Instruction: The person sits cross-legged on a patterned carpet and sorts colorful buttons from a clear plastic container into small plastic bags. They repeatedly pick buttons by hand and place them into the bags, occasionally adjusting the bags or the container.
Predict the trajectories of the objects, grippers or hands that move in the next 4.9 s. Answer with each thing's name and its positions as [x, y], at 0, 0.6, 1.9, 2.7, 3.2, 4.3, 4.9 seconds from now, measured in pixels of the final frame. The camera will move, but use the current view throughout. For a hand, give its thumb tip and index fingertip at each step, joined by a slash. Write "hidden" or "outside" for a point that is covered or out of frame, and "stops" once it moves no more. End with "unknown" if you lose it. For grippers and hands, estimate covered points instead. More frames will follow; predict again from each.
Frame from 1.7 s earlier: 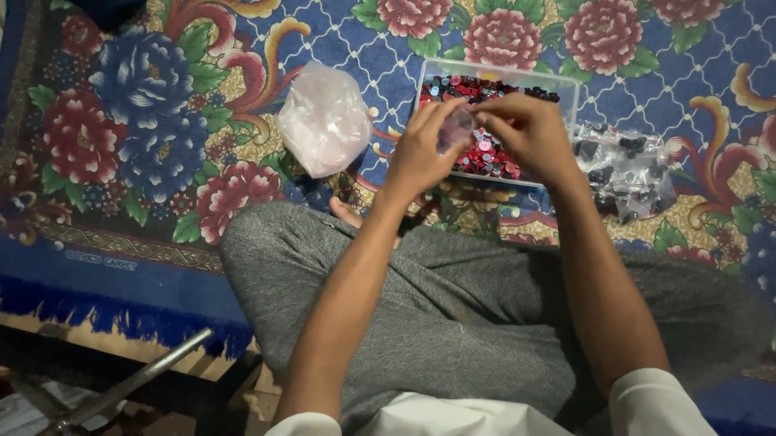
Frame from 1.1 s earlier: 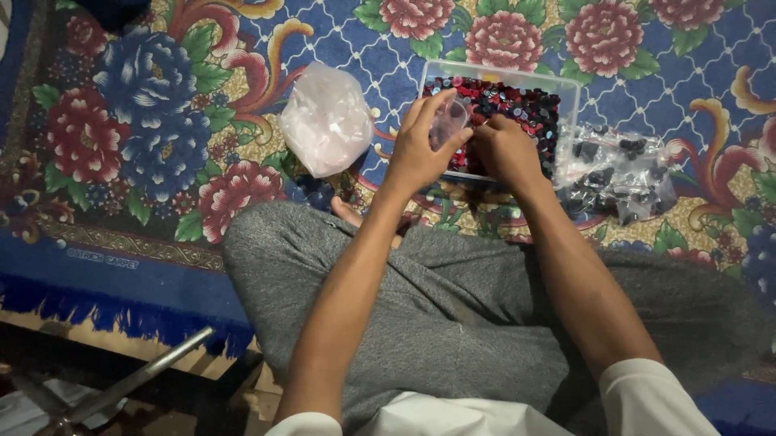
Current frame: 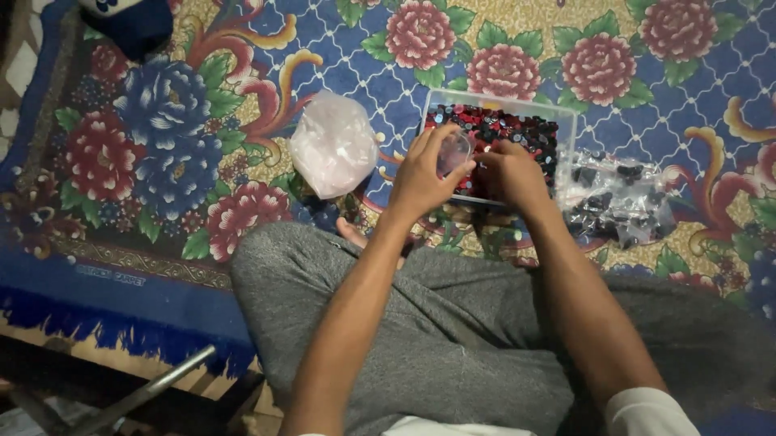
left hand: [476, 168]/[462, 129] [471, 176]/[466, 133] [478, 170]/[461, 129] [478, 166]/[457, 128] [476, 167]/[455, 126] [470, 177]/[467, 136] [467, 160]/[444, 124]
right hand: [483, 173]/[474, 163] [488, 154]/[487, 147] [482, 152]/[480, 144] [484, 158]/[479, 149] [469, 173]/[471, 166] [478, 146]/[480, 138] [469, 178]/[465, 168]

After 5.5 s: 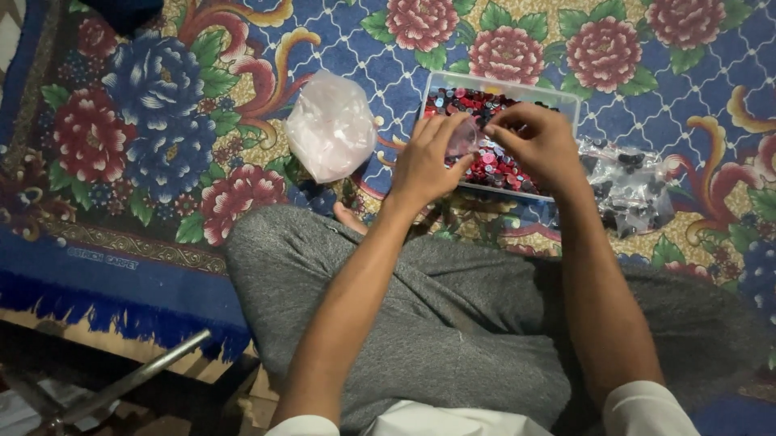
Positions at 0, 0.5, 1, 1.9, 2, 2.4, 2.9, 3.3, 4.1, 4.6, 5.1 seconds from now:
small clear plastic bag: [462, 139] [452, 131] [445, 126] [451, 132] [454, 135] [463, 138] [451, 133] [454, 134] [467, 143] [447, 128] [448, 130]
left hand: [471, 161]/[469, 116] [475, 144]/[457, 105] [470, 139]/[447, 101] [472, 148]/[454, 105] [474, 152]/[460, 109] [468, 161]/[470, 117] [469, 149]/[455, 108] [470, 152]/[458, 109] [467, 164]/[474, 121] [467, 145]/[448, 104] [469, 145]/[450, 105]
right hand: [485, 135]/[488, 126] [486, 121]/[484, 119] [468, 158]/[466, 151] [479, 148]/[477, 140] [486, 143]/[483, 132] [475, 144]/[474, 127] [480, 160]/[475, 153] [475, 160]/[476, 151] [478, 147]/[480, 139] [463, 166]/[461, 157] [474, 159]/[472, 150]

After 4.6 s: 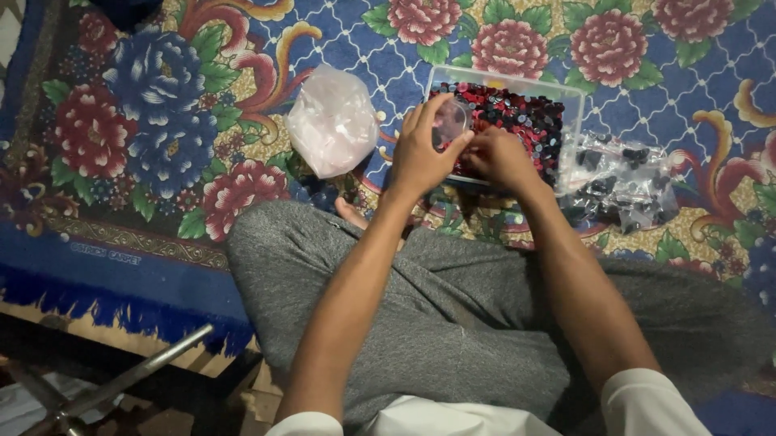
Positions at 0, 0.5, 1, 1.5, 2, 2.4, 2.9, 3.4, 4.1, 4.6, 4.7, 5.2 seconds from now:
small clear plastic bag: [450, 122] [451, 124] [469, 138] [453, 123] [450, 122] [450, 125] [456, 130] [469, 136] [448, 122] [465, 134] [468, 136] [447, 121]
left hand: [470, 139]/[451, 98] [473, 139]/[454, 98] [472, 157]/[477, 115] [474, 137]/[457, 97] [473, 136]/[452, 97] [473, 136]/[453, 98] [477, 146]/[464, 102] [475, 158]/[480, 114] [472, 135]/[451, 96] [471, 155]/[475, 112] [469, 157]/[476, 115] [471, 134]/[452, 93]
right hand: [466, 161]/[464, 152] [477, 154]/[476, 145] [486, 137]/[485, 125] [488, 133]/[488, 125] [475, 177]/[474, 172] [479, 181]/[481, 176] [495, 158]/[490, 151] [491, 136]/[490, 132] [483, 158]/[481, 149] [485, 137]/[484, 130] [482, 141]/[482, 132] [471, 155]/[465, 145]

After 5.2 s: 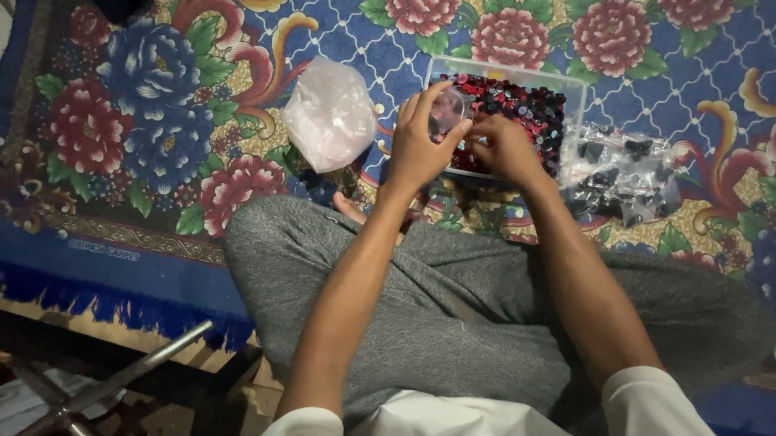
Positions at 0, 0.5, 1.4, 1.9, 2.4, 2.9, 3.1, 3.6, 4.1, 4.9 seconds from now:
small clear plastic bag: [446, 113] [446, 113] [454, 116] [451, 113] [453, 119] [463, 127] [455, 119] [449, 116] [461, 123] [444, 108]
left hand: [470, 126]/[451, 84] [467, 123]/[451, 85] [472, 132]/[458, 89] [470, 128]/[453, 87] [469, 133]/[456, 91] [465, 148]/[472, 104] [473, 135]/[458, 93] [469, 131]/[451, 89] [467, 145]/[468, 102] [463, 117]/[446, 79]
right hand: [471, 147]/[465, 137] [471, 144]/[464, 139] [475, 133]/[471, 123] [461, 158]/[462, 153] [479, 145]/[476, 139] [485, 126]/[485, 121] [483, 120]/[483, 115] [468, 159]/[466, 152] [482, 127]/[481, 119] [451, 148]/[452, 147]

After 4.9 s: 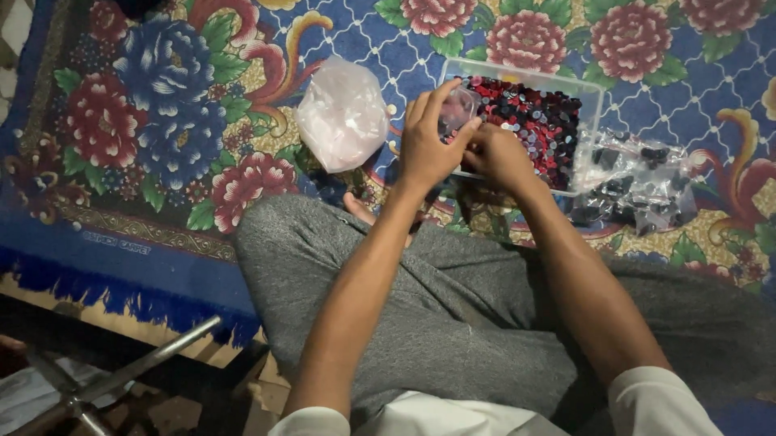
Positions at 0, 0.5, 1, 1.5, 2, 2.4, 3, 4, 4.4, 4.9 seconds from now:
small clear plastic bag: [457, 111] [458, 114] [474, 129] [458, 114] [457, 113] [466, 118] [465, 120] [458, 116] [471, 124] [474, 125]
left hand: [477, 121]/[460, 82] [477, 124]/[462, 85] [475, 151]/[483, 109] [477, 124]/[461, 86] [478, 123]/[460, 85] [483, 131]/[472, 91] [480, 136]/[471, 92] [478, 128]/[462, 88] [481, 139]/[478, 99] [482, 143]/[482, 101]
right hand: [462, 151]/[464, 151] [476, 144]/[476, 144] [489, 131]/[490, 121] [476, 154]/[466, 150] [463, 149]/[468, 155] [498, 125]/[497, 119] [498, 115]/[494, 109] [476, 149]/[474, 155] [504, 120]/[496, 106] [500, 127]/[498, 111]

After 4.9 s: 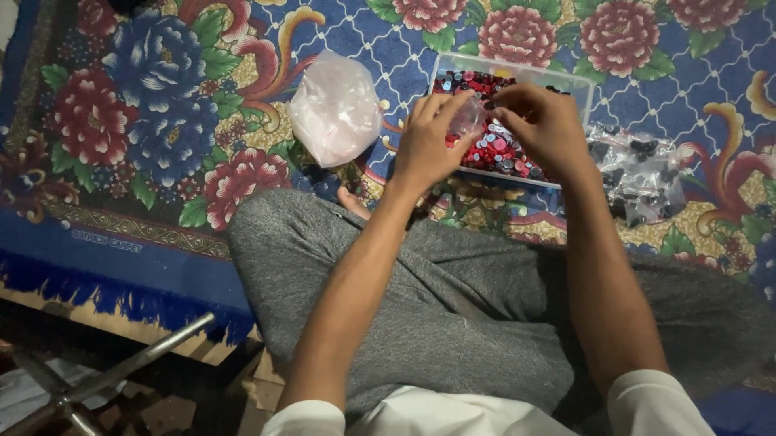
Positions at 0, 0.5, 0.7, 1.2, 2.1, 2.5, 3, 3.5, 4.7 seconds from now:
small clear plastic bag: [467, 119] [452, 109] [452, 108] [468, 124] [458, 116] [459, 115] [477, 129] [466, 120] [459, 115]
left hand: [474, 137]/[474, 94] [471, 120]/[456, 79] [470, 119]/[456, 80] [478, 143]/[479, 101] [478, 132]/[464, 88] [478, 132]/[464, 88] [481, 150]/[484, 107] [482, 138]/[475, 94] [477, 130]/[466, 89]
right hand: [492, 119]/[490, 103] [477, 162]/[483, 158] [487, 152]/[488, 162] [510, 123]/[511, 119] [484, 149]/[488, 146] [480, 155]/[486, 153] [507, 128]/[505, 126] [514, 140]/[513, 132] [516, 170]/[506, 154]

